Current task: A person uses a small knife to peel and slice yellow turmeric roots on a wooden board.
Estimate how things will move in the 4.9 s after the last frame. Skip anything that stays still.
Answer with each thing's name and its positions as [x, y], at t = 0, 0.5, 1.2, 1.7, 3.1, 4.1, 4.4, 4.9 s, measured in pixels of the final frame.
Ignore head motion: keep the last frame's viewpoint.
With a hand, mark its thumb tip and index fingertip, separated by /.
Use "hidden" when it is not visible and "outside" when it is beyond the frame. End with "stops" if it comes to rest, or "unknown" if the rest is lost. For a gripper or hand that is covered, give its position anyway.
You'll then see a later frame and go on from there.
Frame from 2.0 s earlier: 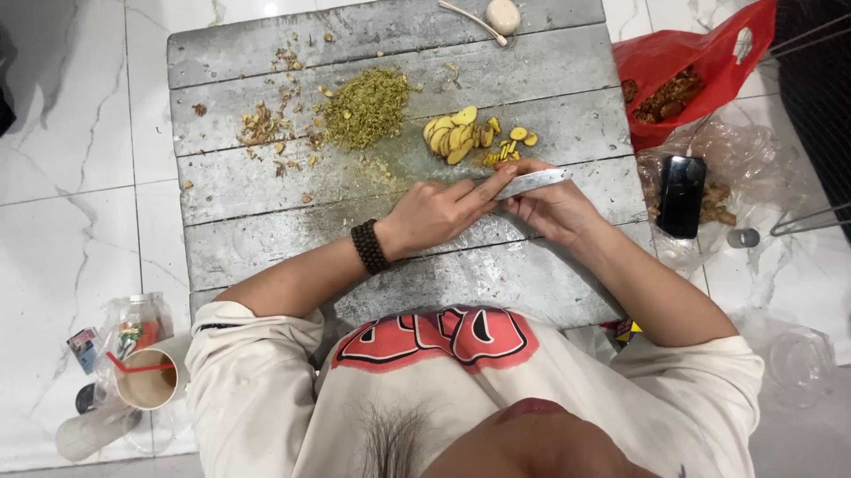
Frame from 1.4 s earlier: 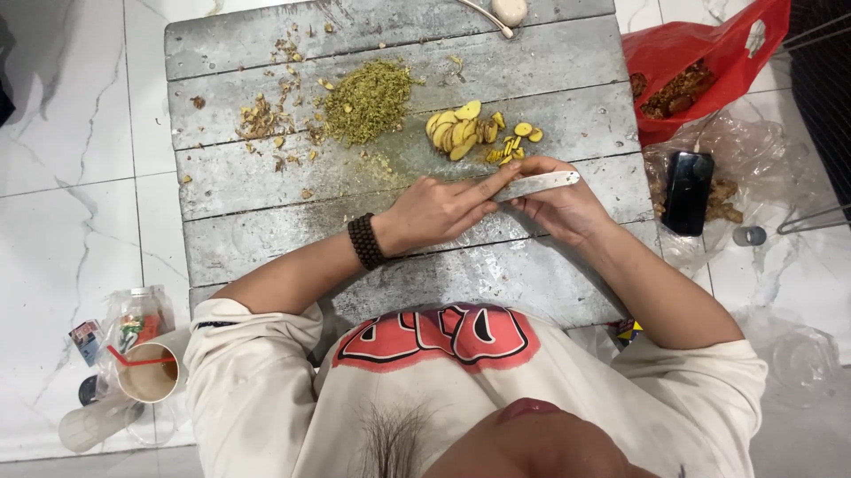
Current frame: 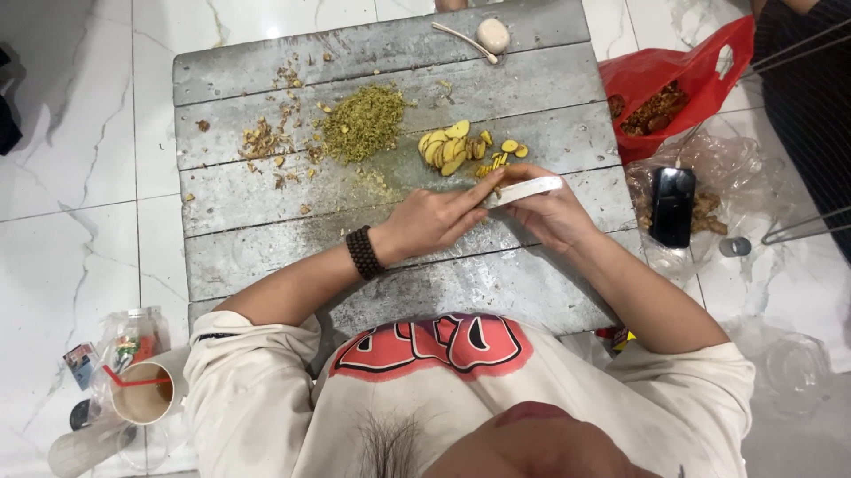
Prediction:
small turmeric piece: [497, 193] [496, 198] [494, 192] hidden [493, 208] [487, 198] [484, 205] [489, 212]
right hand: [506, 199]/[506, 171] [506, 201]/[504, 173] [506, 204]/[505, 185] [506, 207]/[507, 190] [501, 210]/[503, 190] [500, 198]/[489, 178] [505, 203]/[498, 183] [504, 207]/[499, 188]

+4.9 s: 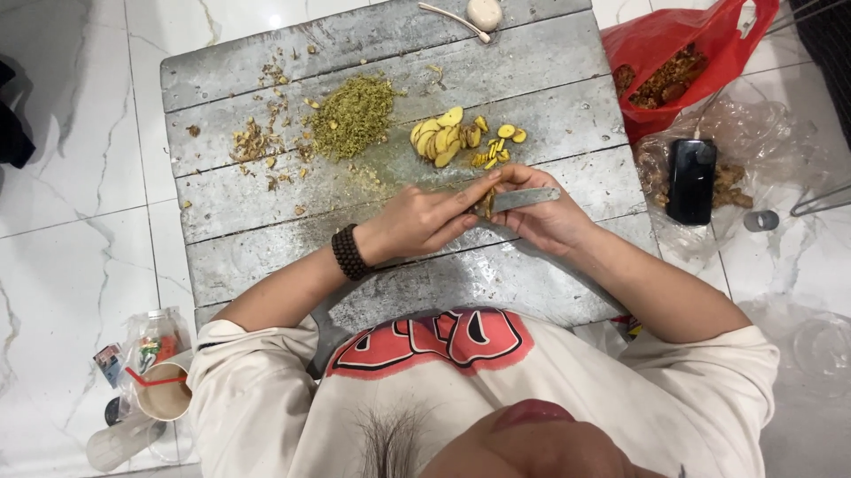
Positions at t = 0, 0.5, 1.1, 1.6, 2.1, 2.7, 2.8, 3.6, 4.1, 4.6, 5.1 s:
right hand: [502, 197]/[495, 178] [496, 199]/[493, 184] [501, 201]/[490, 178] [499, 196]/[494, 174] [499, 199]/[497, 172] [500, 184]/[500, 168] [501, 184]/[499, 169] [500, 194]/[496, 171] [500, 197]/[497, 174] [502, 198]/[499, 154] [507, 195]/[505, 173]

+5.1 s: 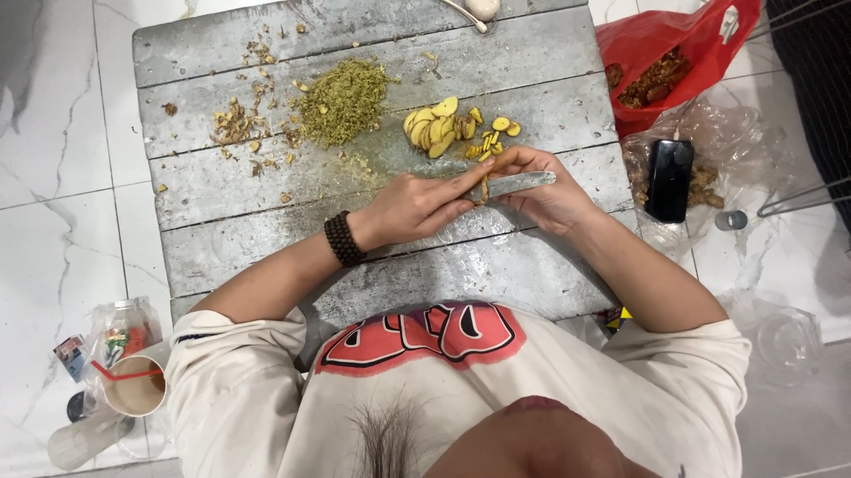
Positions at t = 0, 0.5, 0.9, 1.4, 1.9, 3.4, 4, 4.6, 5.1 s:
small knife with yellow handle: [481, 190] [482, 193] [481, 183] [326, 111] [305, 96] [496, 180] [494, 180] [494, 179] [494, 170]
small turmeric piece: [484, 187] [484, 193] [484, 188] [482, 176] [548, 101] [530, 155] stops
left hand: [465, 202]/[493, 164] [468, 206]/[492, 168] [467, 194]/[491, 163] [299, 74]/[343, 51] [284, 54]/[321, 23] [481, 187]/[521, 150] [477, 188]/[518, 147] [478, 188]/[519, 153] [474, 184]/[520, 145]
right hand: [503, 187]/[501, 164] [497, 182]/[497, 166] [499, 185]/[499, 170] [494, 182]/[483, 163] [557, 108]/[561, 90] [534, 168]/[536, 158] [534, 164]/[533, 154] stops

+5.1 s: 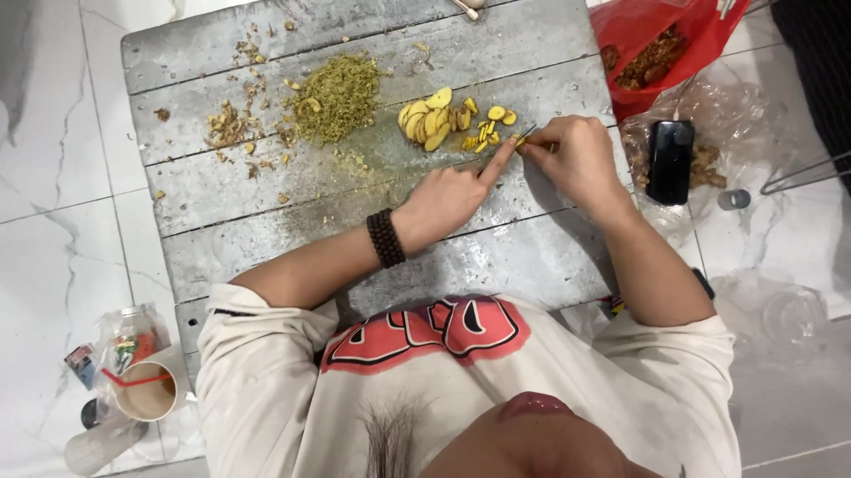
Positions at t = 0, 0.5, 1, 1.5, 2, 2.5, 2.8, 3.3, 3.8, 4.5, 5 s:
small knife with yellow handle: [485, 165] [486, 170] [486, 164] [483, 169] [482, 165] [468, 188] [474, 185] [473, 187] [488, 174] [484, 174] [481, 184]
round turmeric slice: [496, 113] [496, 113] [496, 113] [496, 113] [496, 113] [496, 113] [497, 112] [517, 96] [502, 149] [503, 156] [504, 161]
left hand: [467, 180]/[510, 139] [474, 181]/[512, 141] [469, 180]/[508, 138] [469, 184]/[513, 141] [468, 181]/[511, 134] [453, 200]/[493, 152] [454, 199]/[490, 153] [457, 200]/[490, 154] [483, 189]/[495, 135] [479, 187]/[499, 148] [476, 195]/[496, 149]
right hand: [526, 153]/[527, 146] [525, 152]/[525, 147] [527, 150]/[526, 144] [529, 151]/[527, 147] [526, 150]/[525, 143] [529, 115]/[524, 104] [507, 124]/[498, 105] [527, 101]/[518, 90] [504, 145]/[496, 138] [505, 163]/[504, 145] [510, 154]/[515, 145]

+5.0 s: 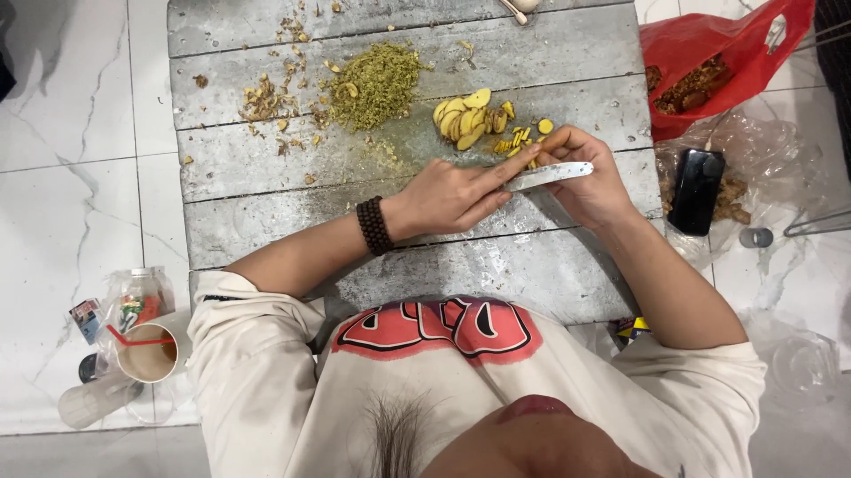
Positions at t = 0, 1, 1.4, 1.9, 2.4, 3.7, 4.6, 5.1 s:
small knife with yellow handle: [515, 182] [511, 174] [518, 172] [512, 176] [513, 186] [513, 192] [394, 106] [514, 187]
round turmeric slice: [533, 163] [527, 154] [525, 162] [523, 171] [525, 184] [524, 192] [536, 163] [533, 170]
left hand: [507, 193]/[535, 148] [505, 185]/[530, 141] [503, 185]/[535, 147] [504, 187]/[532, 149] [503, 195]/[532, 154] [500, 201]/[527, 174] [386, 59]/[409, 16] [513, 200]/[549, 148]
right hand: [542, 157]/[548, 149] [538, 163]/[536, 142] [539, 174]/[536, 151] [533, 179]/[532, 155] [529, 187]/[526, 168] [528, 190]/[526, 174] [539, 162]/[533, 152] [541, 175]/[536, 161]

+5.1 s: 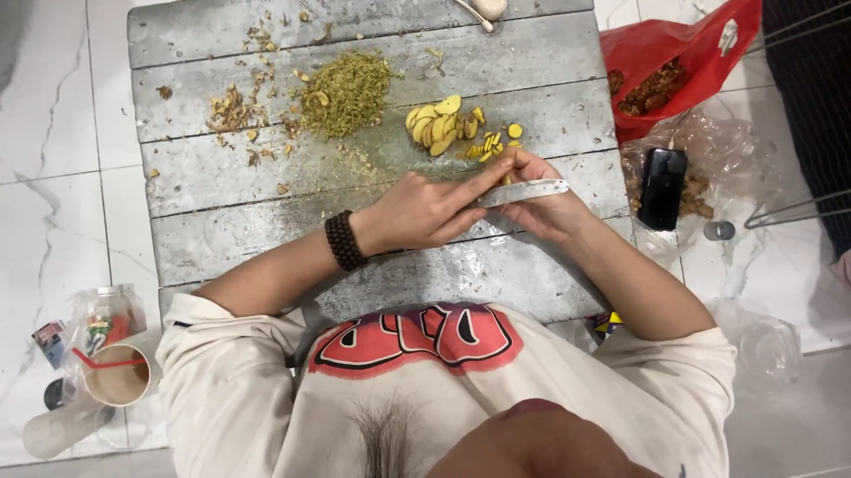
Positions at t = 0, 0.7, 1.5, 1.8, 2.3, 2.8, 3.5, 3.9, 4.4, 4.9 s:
small knife with yellow handle: [489, 198] [489, 195] [490, 199] [488, 196] [479, 194] [477, 184] [480, 188] stops
left hand: [489, 211]/[521, 158] [478, 206]/[506, 167] [477, 208]/[505, 178] [474, 207]/[502, 174] [472, 202]/[496, 158] [468, 197]/[492, 156] [471, 201]/[501, 160] [472, 208]/[501, 179] [468, 206]/[499, 169] [470, 202]/[502, 167]
right hand: [516, 183]/[511, 168] [501, 193]/[505, 174] [504, 185]/[509, 172] [503, 188]/[510, 168] [503, 187]/[503, 160] [503, 183]/[506, 161] [503, 188]/[506, 125] [506, 193]/[502, 123] [507, 194]/[506, 124] [504, 191]/[495, 145]

